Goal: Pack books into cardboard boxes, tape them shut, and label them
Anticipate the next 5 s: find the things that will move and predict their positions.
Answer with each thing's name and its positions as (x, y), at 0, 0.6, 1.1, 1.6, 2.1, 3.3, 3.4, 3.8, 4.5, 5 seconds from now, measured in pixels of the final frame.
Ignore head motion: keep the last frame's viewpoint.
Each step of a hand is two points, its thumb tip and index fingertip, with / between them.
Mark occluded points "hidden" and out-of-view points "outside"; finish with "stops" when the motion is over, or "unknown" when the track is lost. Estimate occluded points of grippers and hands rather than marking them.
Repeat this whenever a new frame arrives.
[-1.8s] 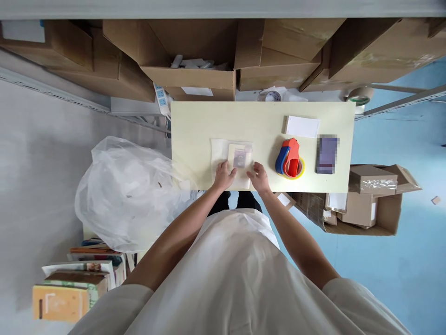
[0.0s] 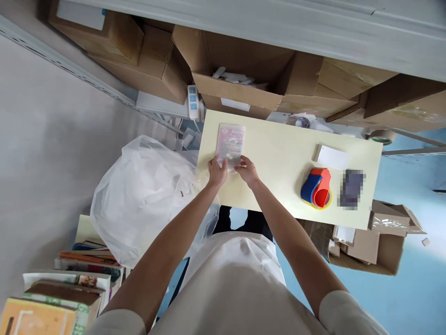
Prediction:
small book in plastic wrap: (230, 146) (223, 130) stops
brown cardboard box: hidden hidden hidden outside outside outside outside outside outside (330, 270)
left hand: (226, 160)/(220, 156) (227, 169)/(213, 159) (209, 231)/(212, 220) (195, 294)/(193, 277) outside outside outside outside outside (255, 252)/(254, 237)
right hand: (236, 168)/(239, 157) (234, 170)/(239, 158) (257, 228)/(258, 217) (209, 239)/(207, 224) outside/(173, 326) outside outside outside outside/(342, 316) (379, 243)/(370, 229)

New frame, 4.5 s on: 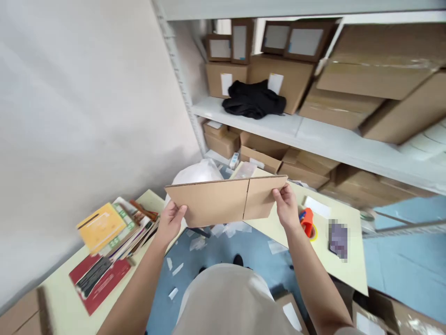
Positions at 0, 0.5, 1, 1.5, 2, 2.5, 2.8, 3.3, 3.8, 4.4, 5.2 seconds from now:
brown cardboard box: (226, 200) (279, 192) (261, 180) (267, 183) (271, 187) stops
left hand: (189, 206)/(185, 203) (253, 180)/(253, 178) (247, 178)/(248, 182) (253, 177)/(247, 183) (257, 180)/(252, 186) (253, 172)/(249, 174) (256, 171)/(251, 175) (259, 170)/(254, 176) (256, 179)/(256, 175) (255, 195)/(262, 181) (259, 184)/(259, 182)
right hand: (274, 190)/(273, 182) (308, 201)/(308, 200) (295, 192)/(296, 191) (298, 193)/(295, 189) unknown

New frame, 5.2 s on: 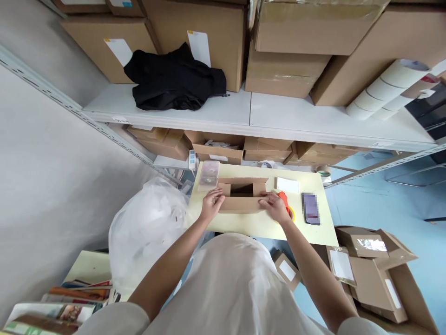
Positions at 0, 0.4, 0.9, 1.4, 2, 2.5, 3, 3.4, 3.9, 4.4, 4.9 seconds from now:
brown cardboard box: (241, 195) (240, 195) (242, 198) (243, 197) (241, 195) (242, 197) (244, 200) (241, 203) stops
orange and blue tape dispenser: (285, 205) (285, 205) (285, 205) (285, 205) (285, 205) (283, 206) (272, 200) (259, 194) (261, 196) (262, 196) (257, 197)
left hand: (225, 198)/(225, 194) (225, 196)/(211, 183) (228, 197)/(225, 184) (239, 206)/(238, 188) (245, 210)/(242, 189) (242, 206)/(243, 191) (243, 208)/(247, 195) (239, 198)/(245, 193) (241, 187)/(242, 190) (238, 187)/(242, 189) (231, 188)/(230, 190)
right hand: (260, 202)/(260, 201) (258, 198)/(264, 174) (260, 202)/(256, 195) (256, 207)/(255, 193) (265, 210)/(270, 197) (273, 212)/(276, 213) unknown

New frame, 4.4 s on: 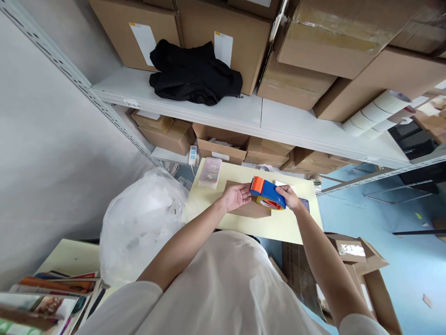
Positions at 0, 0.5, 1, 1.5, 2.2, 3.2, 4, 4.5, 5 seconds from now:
brown cardboard box: (247, 201) (247, 201) (247, 201) (247, 200) (248, 198) (261, 192) (259, 198) (259, 197) (253, 200)
orange and blue tape dispenser: (268, 194) (263, 194) (260, 196) (260, 195) (274, 198) (287, 207) (283, 210) (287, 214) (288, 217)
left hand: (246, 183)/(250, 185) (238, 183)/(237, 186) (220, 193)/(220, 196) unknown
right hand: (275, 188)/(275, 197) (268, 189)/(274, 199) (262, 190)/(270, 199) (263, 190)/(269, 199) (276, 193)/(287, 202) (288, 206)/(297, 211) (278, 205)/(281, 210) (281, 222)/(281, 219) (261, 219)/(271, 201)

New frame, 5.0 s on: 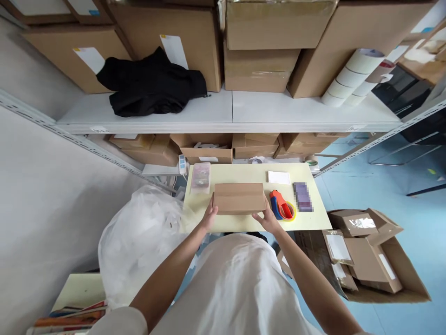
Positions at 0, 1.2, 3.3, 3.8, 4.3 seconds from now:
left hand: (216, 206)/(218, 192) (222, 201)/(219, 196) (211, 197)/(213, 190) (222, 209)/(222, 196) (224, 208)/(224, 196)
right hand: (254, 215)/(261, 194) (257, 203)/(258, 195) unknown

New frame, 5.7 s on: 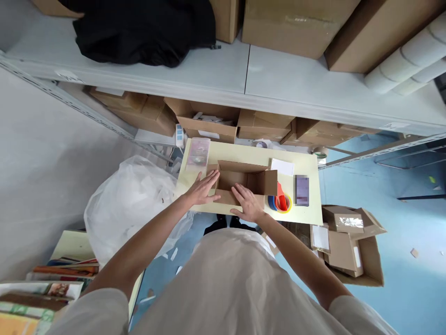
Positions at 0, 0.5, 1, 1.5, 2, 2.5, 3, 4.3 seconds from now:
small book in plastic wrap: (198, 154) (198, 154) (198, 154) (198, 154) (198, 154) (199, 150) (200, 151) (242, 176)
brown cardboard box: (241, 183) (245, 181) (243, 181) (245, 176) (246, 175) (242, 177) (242, 178) (239, 174)
left hand: (218, 195)/(221, 173) (233, 200)/(222, 170) (231, 199)/(222, 168) (234, 200)/(219, 169) (222, 178)/(216, 166) (198, 163)/(190, 159) (193, 164)/(192, 157) (227, 175)/(234, 170)
right hand: (234, 206)/(234, 186) (244, 161)/(252, 160) (246, 154)/(250, 159) (256, 196)/(274, 176) (254, 195)/(273, 178) (250, 195)/(271, 177) (248, 197)/(270, 179) (250, 193)/(266, 177)

